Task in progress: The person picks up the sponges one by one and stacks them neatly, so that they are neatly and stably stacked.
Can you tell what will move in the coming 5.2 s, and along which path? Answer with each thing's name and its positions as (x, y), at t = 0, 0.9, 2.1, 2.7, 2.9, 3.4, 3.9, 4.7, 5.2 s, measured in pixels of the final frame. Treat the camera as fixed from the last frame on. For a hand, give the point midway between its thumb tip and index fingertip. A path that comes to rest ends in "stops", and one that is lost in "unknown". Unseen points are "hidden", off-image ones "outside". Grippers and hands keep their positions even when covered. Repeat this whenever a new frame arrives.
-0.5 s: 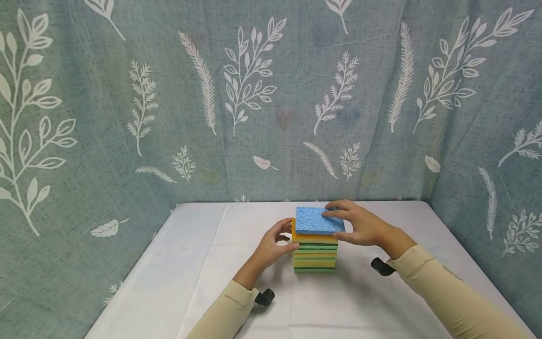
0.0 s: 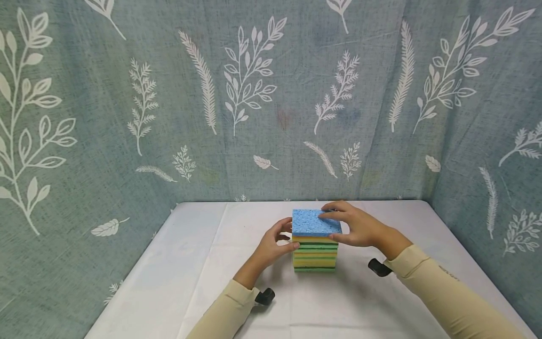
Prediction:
white sponge: hidden hidden (285, 228) (285, 228) (285, 226) (284, 225) (281, 211) (287, 204) (299, 211)
left hand: (286, 230) (286, 230) (279, 230) (279, 229) (279, 228) (274, 229) (267, 216) (270, 210) (281, 216)

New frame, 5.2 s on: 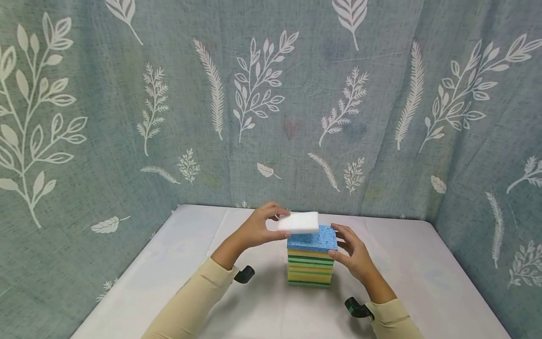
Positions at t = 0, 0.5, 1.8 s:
white sponge: (298, 222) (308, 231) (311, 234)
left hand: (281, 225) (290, 232) (293, 235)

